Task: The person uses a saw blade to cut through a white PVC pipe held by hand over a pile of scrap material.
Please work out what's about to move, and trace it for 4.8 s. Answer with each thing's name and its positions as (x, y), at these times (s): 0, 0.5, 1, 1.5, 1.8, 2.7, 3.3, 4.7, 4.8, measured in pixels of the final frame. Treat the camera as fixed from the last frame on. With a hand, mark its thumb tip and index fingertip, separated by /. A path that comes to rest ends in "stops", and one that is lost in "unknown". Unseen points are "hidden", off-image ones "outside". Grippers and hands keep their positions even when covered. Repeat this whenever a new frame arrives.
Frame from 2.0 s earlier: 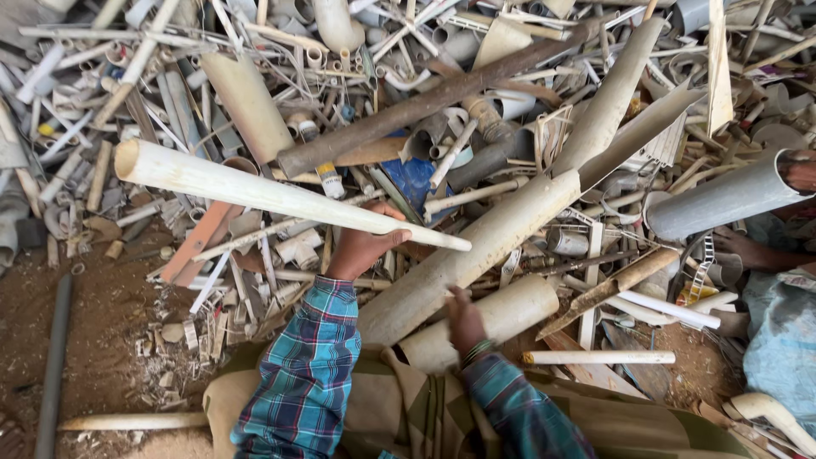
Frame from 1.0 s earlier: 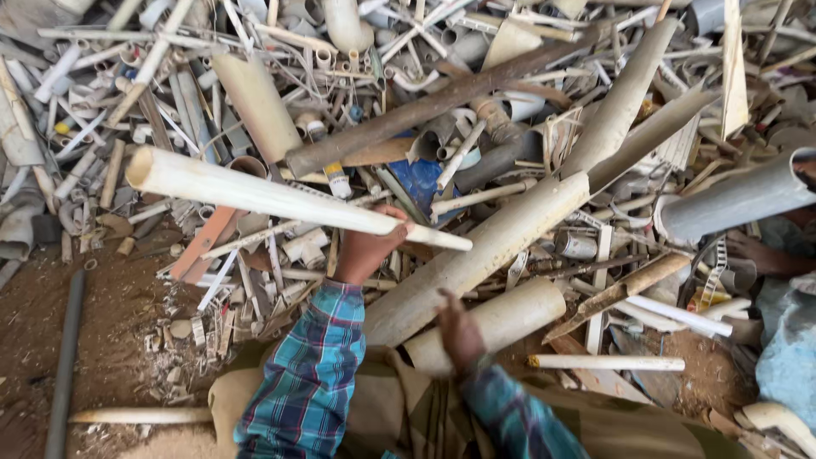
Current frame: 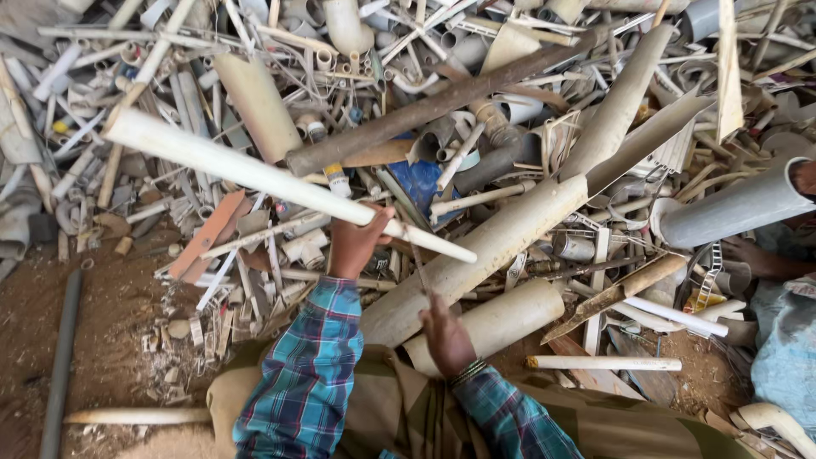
white PVC pipe: (291, 189) (298, 177) (305, 185) (299, 176) (299, 177) (302, 176) (293, 178) (287, 177) (291, 192)
reddish saw blade: (420, 265) (467, 278) (432, 254) (466, 266) (462, 284) (447, 267) (449, 259) (455, 257) (435, 269)
left hand: (390, 211)/(387, 212) (409, 217)/(402, 217) (420, 233)/(409, 223) (405, 212)/(398, 211) (406, 212)/(400, 214) (406, 215)/(405, 215) (397, 212)/(393, 208) (396, 216)/(392, 211) (399, 222)/(392, 215)
right hand: (427, 310)/(431, 290) (459, 307)/(462, 293) (443, 307)/(447, 284) (463, 302)/(468, 289) (455, 306)/(458, 294) (446, 298)/(449, 280) (445, 304)/(447, 291) (448, 294)/(451, 282) (435, 298)/(440, 282)

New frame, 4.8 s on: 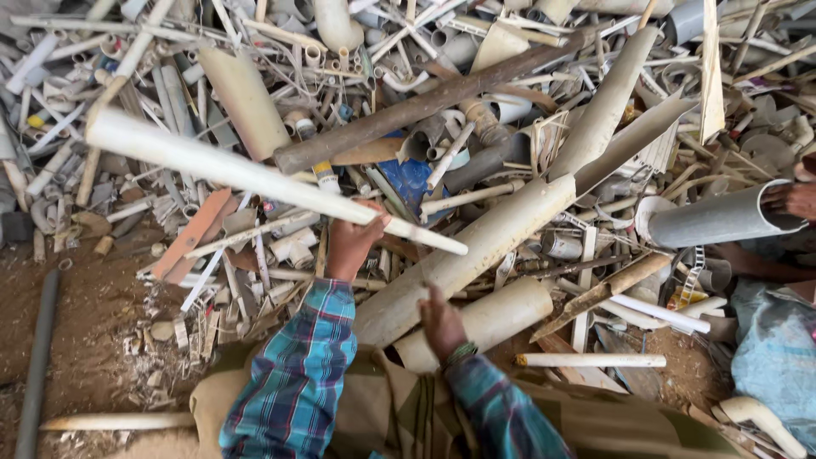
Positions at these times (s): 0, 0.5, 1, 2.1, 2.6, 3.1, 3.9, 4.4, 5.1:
white PVC pipe: (278, 187) (274, 194) (275, 205) (264, 196) (264, 190) (268, 200) (364, 265) (338, 238) (339, 234)
reddish saw blade: (425, 264) (445, 267) (451, 264) (441, 261) (462, 267) (422, 262) (471, 234) (476, 231) (445, 227)
left hand: (388, 218)/(381, 210) (392, 214)/(391, 215) (395, 224)/(394, 220) (387, 216)/(388, 214) (378, 212)/(380, 210) (384, 216)/(387, 214) (443, 240)/(440, 220) (353, 218)/(356, 229) (357, 214)/(367, 224)
right hand: (425, 293)/(430, 278) (439, 295)/(443, 282) (444, 291)/(444, 283) (446, 299)/(451, 276) (454, 304)/(462, 281) (433, 301)/(438, 275) (474, 278)/(476, 271) (481, 270)/(488, 245) (463, 269)/(463, 236)

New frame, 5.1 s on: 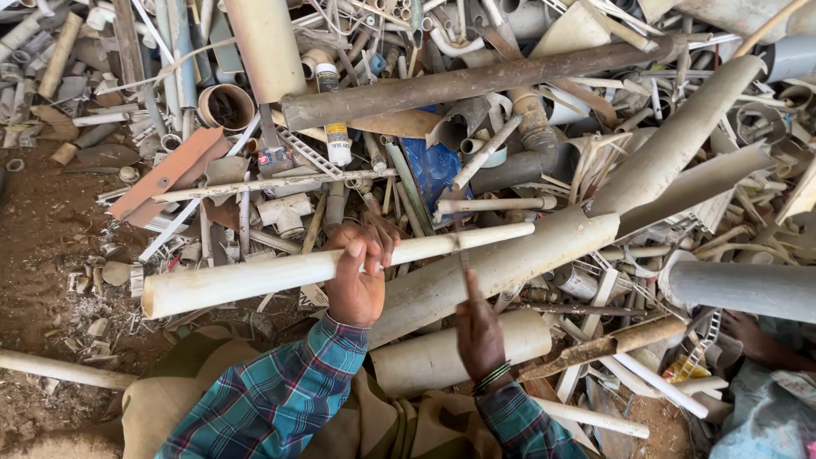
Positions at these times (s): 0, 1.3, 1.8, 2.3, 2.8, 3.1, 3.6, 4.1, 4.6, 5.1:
white PVC pipe: (331, 264) (336, 280) (324, 275) (330, 285) (327, 283) (331, 291) (327, 281) (327, 287) (316, 270) (329, 287)
reddish saw blade: (463, 252) (423, 294) (401, 296) (426, 294) (396, 293) (397, 290) (420, 297) (402, 299) (388, 291) (415, 305)
left hand: (361, 244)/(371, 255) (389, 256)/(385, 266) (381, 254)/(378, 259) (391, 262)/(387, 267) (385, 261)/(380, 265) (393, 267)/(387, 271) (385, 259)/(381, 265) (387, 267)/(383, 263) (375, 253)/(371, 252) (378, 266)/(371, 256)
right hand: (470, 305)/(482, 272) (426, 337)/(430, 303) (416, 347)/(421, 314) (427, 335)/(434, 300) (412, 356)/(418, 321) (411, 350)/(418, 313) (418, 344)/(420, 312) (406, 346)/(413, 307) (401, 349)/(402, 315) (408, 346)/(416, 308)

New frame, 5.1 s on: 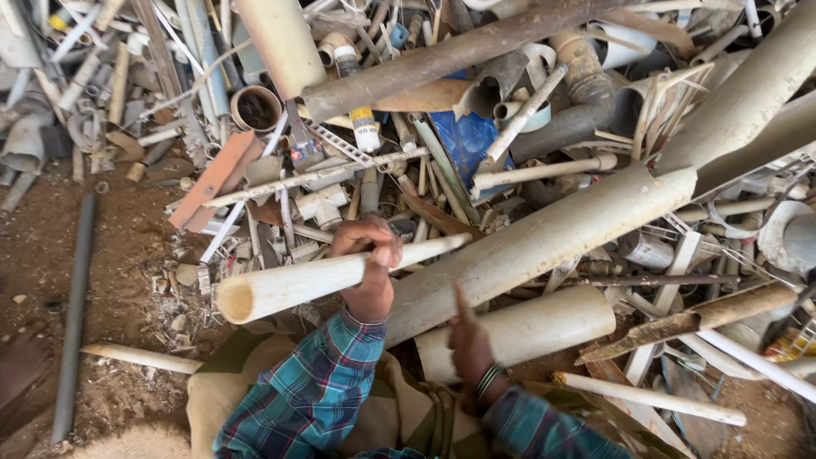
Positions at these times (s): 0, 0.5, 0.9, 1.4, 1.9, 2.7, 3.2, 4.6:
white PVC pipe: (339, 272) (347, 271) (344, 265) (356, 275) (345, 270) (353, 259) (345, 263) (323, 245)
reddish saw blade: (456, 278) (431, 258) (455, 272) (444, 262) (455, 270) (435, 259) (461, 266) (440, 262)
left hand: (388, 247)/(383, 236) (396, 248)/(390, 238) (392, 246)/(386, 234) (413, 250)/(405, 240) (393, 244)/(388, 233) (401, 237)/(396, 228) (396, 229)/(387, 223) (362, 214)/(351, 206)
right hand: (450, 320)/(458, 280) (447, 323)/(452, 287) (461, 311)/(457, 279) (455, 310)/(457, 272) (457, 307)/(461, 272) (451, 321)/(454, 283) (459, 305)/(464, 277) (445, 313)/(447, 281)

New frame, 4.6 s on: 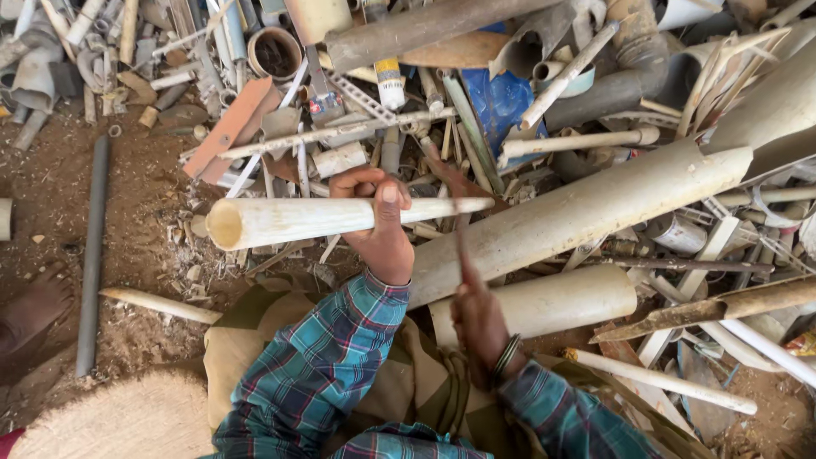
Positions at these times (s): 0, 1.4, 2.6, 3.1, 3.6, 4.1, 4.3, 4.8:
white PVC pipe: (347, 215) (374, 242) (366, 222) (379, 237) (367, 218) stops
reddish saw blade: (462, 240) (458, 240) (468, 227) (479, 234) (469, 238) (478, 246) (453, 240) (484, 247)
left hand: (391, 184)/(378, 175) (435, 215)/(425, 199) (413, 231)/(437, 196) (434, 245)/(453, 216) (404, 205)/(401, 162) (407, 200)/(412, 179) (411, 198)/(417, 178) (416, 200)/(419, 182)
right hand: (464, 293)/(467, 261) (464, 285)/(454, 266) (473, 276)/(461, 272) (470, 277)/(458, 271) (470, 277)/(457, 274) (466, 280)/(457, 278) (460, 284)/(450, 277) (467, 279)/(458, 281)

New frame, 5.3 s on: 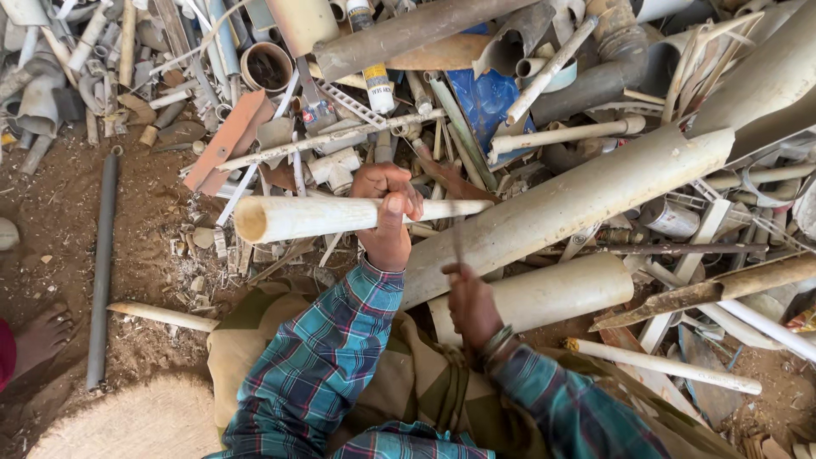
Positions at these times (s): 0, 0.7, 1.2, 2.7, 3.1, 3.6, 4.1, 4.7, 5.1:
white PVC pipe: (358, 214) (349, 210) (355, 208) (362, 187) (359, 207) (359, 209) (357, 202) (383, 204) (389, 211)
reddish saw blade: (458, 229) (442, 230) (455, 219) (467, 233) (437, 220) (436, 221) (437, 221) (482, 245) (463, 228)
left hand: (395, 194)/(401, 176) (383, 181)/(384, 172) (391, 181)/(390, 174) (416, 170)/(390, 144) (396, 191)/(403, 170) (399, 190)/(406, 172) (393, 173)/(398, 166) (422, 178)/(420, 171) (429, 185)/(427, 178)
right hand: (457, 274)/(447, 271) (448, 276)/(441, 271) (456, 262)/(451, 262) (465, 268)/(471, 246) (456, 276)/(446, 257) (449, 273)/(438, 251) (454, 278)/(446, 259) (472, 283)/(476, 265) (464, 298)/(462, 287)

